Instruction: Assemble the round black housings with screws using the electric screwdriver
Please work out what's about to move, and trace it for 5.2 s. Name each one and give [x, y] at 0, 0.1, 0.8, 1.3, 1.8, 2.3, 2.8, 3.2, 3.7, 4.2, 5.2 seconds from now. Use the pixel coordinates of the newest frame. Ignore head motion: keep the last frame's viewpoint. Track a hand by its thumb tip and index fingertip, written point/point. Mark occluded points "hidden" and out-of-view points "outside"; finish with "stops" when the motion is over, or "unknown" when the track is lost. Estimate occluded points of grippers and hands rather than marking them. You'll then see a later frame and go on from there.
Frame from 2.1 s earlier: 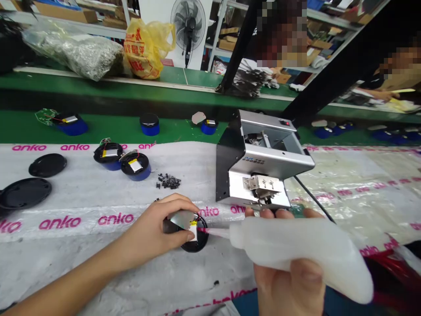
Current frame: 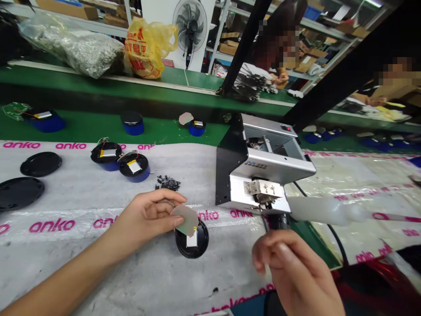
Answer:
round grey-backed circuit board: [185, 219] [190, 220] [209, 239] [194, 229] [183, 223] [185, 223] [189, 224] [180, 229] [204, 235] [200, 256] [201, 250]
left hand: [183, 217]/[185, 202] [188, 218]/[187, 201] [163, 181]/[173, 182] [171, 188]/[173, 186] [178, 201]/[184, 198] [179, 210]/[182, 197] [180, 219]/[186, 205] [179, 227]/[186, 201] [188, 270]/[198, 197] [192, 258]/[205, 229] [195, 225]/[198, 221]
right hand: [273, 241]/[261, 240] [238, 245]/[229, 227] [206, 249]/[199, 219] [190, 237]/[190, 212] [180, 232]/[177, 209] [184, 232]/[179, 210] [190, 232]/[183, 213] [188, 239]/[174, 228] [207, 244]/[191, 220] [198, 261]/[202, 239] [199, 258]/[203, 232]

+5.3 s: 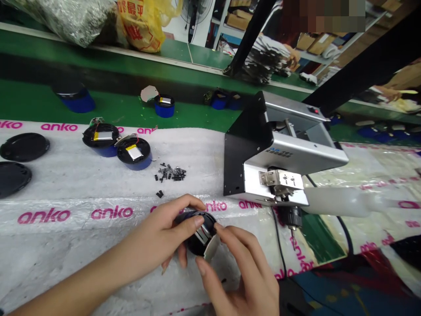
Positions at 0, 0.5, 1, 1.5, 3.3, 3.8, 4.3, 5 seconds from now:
round black and blue housing: [200, 233] [195, 230] [194, 232] [198, 233] [185, 267] [190, 240] [195, 232] [194, 232]
round grey-backed circuit board: [212, 248] [207, 232] [204, 231] [200, 231] hidden [195, 237] [199, 230] [198, 231]
round black lid: [9, 179] [9, 179] [9, 179] [9, 179] outside [213, 253] [226, 246] [226, 245]
left hand: [207, 216]/[207, 214] [204, 223]/[210, 214] [203, 225]/[212, 214] [200, 229]/[210, 210] [196, 241]/[212, 235] [207, 235]/[210, 219] [204, 234]/[195, 216] [204, 234]/[200, 215]
right hand: [209, 255]/[214, 229] [209, 241]/[207, 225] [209, 243]/[201, 226] [207, 250]/[191, 227] outside [226, 302]/outside [225, 266]/[221, 231] [218, 263]/[229, 219]

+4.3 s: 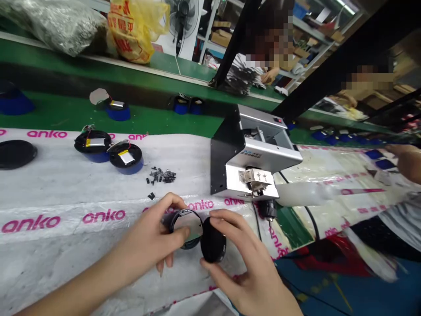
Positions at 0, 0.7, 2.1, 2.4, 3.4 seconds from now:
round black lid: [213, 239] [209, 234] [176, 227] [186, 228] hidden
black electric screwdriver: [267, 209] [267, 209] [267, 209] [292, 222] outside
left hand: [193, 228]/[185, 214] [193, 228]/[189, 213] [170, 239]/[194, 212] [199, 223]/[191, 211] unknown
right hand: [212, 255]/[207, 223] [206, 253]/[212, 212] [183, 243]/[183, 213] [255, 216]/[246, 200] unknown

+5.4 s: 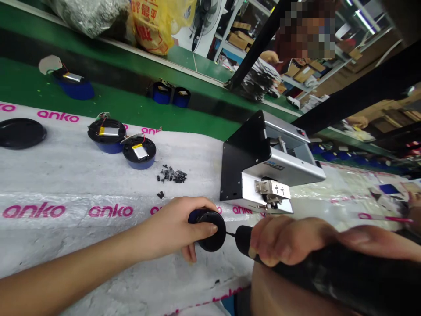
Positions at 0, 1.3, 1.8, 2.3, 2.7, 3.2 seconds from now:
round black and blue housing: [209, 229] [207, 229] [207, 227] [209, 226] [206, 221] [200, 218]
round black lid: [212, 231] [216, 231] [213, 228] [214, 227] [212, 223] [204, 218]
black electric screwdriver: [335, 268] outside [355, 202] [365, 204] outside [398, 260]
left hand: [219, 227]/[220, 218] [212, 251]/[223, 209] [219, 259]/[227, 210] [220, 252]/[225, 224] [199, 240]/[218, 205] [207, 231]/[216, 206]

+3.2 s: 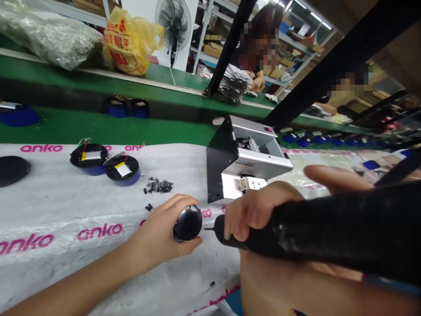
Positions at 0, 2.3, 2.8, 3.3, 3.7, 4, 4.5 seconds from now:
round black and blue housing: [187, 224] outside outside stops
round black lid: [189, 223] hidden outside stops
black electric screwdriver: [316, 230] hidden hidden hidden [189, 184] stops
round black and blue housing: [118, 106] [118, 106] [70, 77] [20, 25] [136, 223] [61, 205] [61, 182]
left hand: [197, 235]/[202, 209] [65, 104]/[57, 97] [83, 93]/[78, 88] [87, 97]/[82, 76] [140, 232]/[153, 198] [85, 203]/[85, 181] [132, 186]/[131, 161]

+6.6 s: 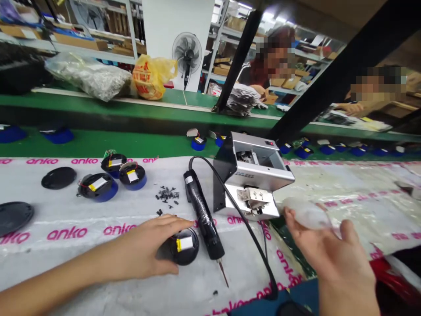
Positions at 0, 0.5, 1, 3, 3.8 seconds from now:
white squeeze glue bottle: [309, 216] [253, 216] [228, 209] [294, 212] [294, 212]
round grey-backed circuit board: hidden [162, 243] [162, 241] [171, 221] [188, 242]
left hand: [178, 270]/[196, 225] [176, 273]/[191, 231] [178, 271]/[192, 232] [167, 232]/[184, 200] [162, 202]/[168, 206]
right hand: [345, 209]/[306, 191] [316, 246]/[281, 182] [240, 201]/[241, 191] unknown

